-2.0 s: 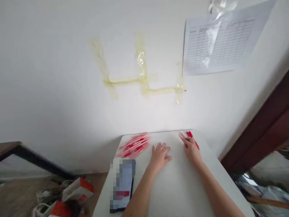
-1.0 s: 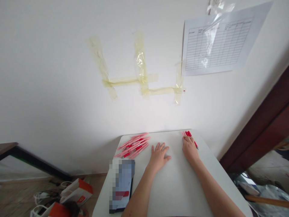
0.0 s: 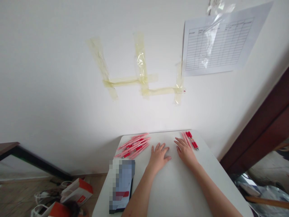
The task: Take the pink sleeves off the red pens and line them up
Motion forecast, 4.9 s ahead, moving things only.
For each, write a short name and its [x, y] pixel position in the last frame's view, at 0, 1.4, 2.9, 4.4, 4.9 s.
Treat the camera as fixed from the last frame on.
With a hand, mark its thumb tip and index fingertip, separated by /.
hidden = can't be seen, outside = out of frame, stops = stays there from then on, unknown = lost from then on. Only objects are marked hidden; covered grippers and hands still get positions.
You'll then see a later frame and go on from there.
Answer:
long pink pen barrel: hidden [140, 145] [161, 147] stops
left hand: [170, 158]/[170, 149] [143, 143]/[144, 140] [162, 151]/[163, 147] [164, 151]/[165, 145] [165, 150]/[166, 149]
right hand: [178, 146]/[173, 141] [175, 149]/[171, 144] [176, 146]/[175, 146] [175, 147]/[173, 148] [173, 149]/[170, 147]

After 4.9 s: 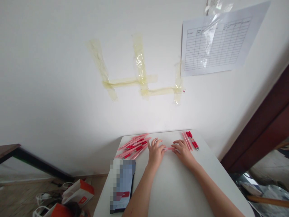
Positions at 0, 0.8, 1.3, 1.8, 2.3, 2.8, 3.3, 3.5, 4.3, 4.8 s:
left hand: [165, 150]/[167, 149] [163, 149]/[166, 150] [163, 149]/[165, 149] [163, 149]/[164, 148] [162, 148]/[163, 148] [161, 146]/[163, 147] [159, 146]/[162, 146] [160, 146]/[162, 146] stops
right hand: [173, 149]/[171, 147] [172, 149]/[171, 151] [172, 147]/[171, 146] [173, 147]/[173, 148] [173, 146]/[172, 147] [173, 145]/[170, 145] [171, 146]/[170, 140] [172, 144]/[171, 145] stops

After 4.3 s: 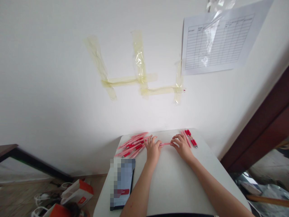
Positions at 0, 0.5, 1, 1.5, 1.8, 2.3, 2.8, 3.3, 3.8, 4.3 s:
left hand: [161, 146]/[162, 144] [162, 146]/[163, 146] [161, 146]/[162, 146] [161, 146]/[162, 146] [161, 146]/[162, 146] [160, 146]/[162, 145] [158, 145]/[159, 144] [156, 144]/[156, 145] stops

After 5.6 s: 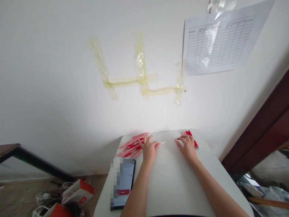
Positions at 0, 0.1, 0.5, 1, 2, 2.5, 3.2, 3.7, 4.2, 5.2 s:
thin white pen refill: [162, 143] [163, 143] [167, 146] [166, 147] [164, 145] [162, 145] [162, 144] [166, 145] [167, 145] [175, 142]
right hand: [177, 141]/[177, 139] [177, 142]/[175, 140] [173, 146]/[172, 146] [174, 146]/[173, 147] [176, 144]/[177, 145] [176, 144]/[176, 144] [176, 143]/[176, 142] [173, 146]/[171, 143] [173, 145]/[172, 145] [179, 146]/[181, 147]

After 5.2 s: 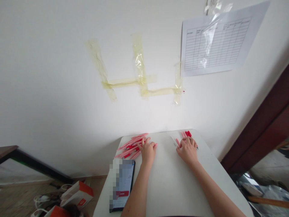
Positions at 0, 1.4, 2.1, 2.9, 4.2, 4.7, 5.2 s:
long pink pen barrel: [154, 145] [164, 151] [165, 148] [164, 145] [160, 145] stops
small pink pen cap: hidden hidden hidden [171, 150] [178, 156] [176, 153] [172, 147]
left hand: [156, 145]/[156, 146] [166, 152]/[167, 151] [161, 150]/[161, 145] [158, 146]/[160, 142] [156, 145]/[157, 143] stops
right hand: [179, 146]/[180, 148] [170, 150]/[169, 150] [173, 147]/[172, 147] [172, 149]/[171, 150] [177, 155]/[179, 154] [177, 152]/[178, 154] [173, 146]/[174, 147]

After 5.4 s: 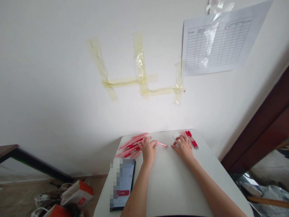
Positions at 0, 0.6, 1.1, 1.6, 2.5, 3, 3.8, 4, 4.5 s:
right hand: [173, 145]/[174, 146] [174, 146]/[173, 145] [171, 150]/[170, 150] [171, 149]/[170, 150] [174, 146]/[173, 147] [177, 143]/[176, 144] stops

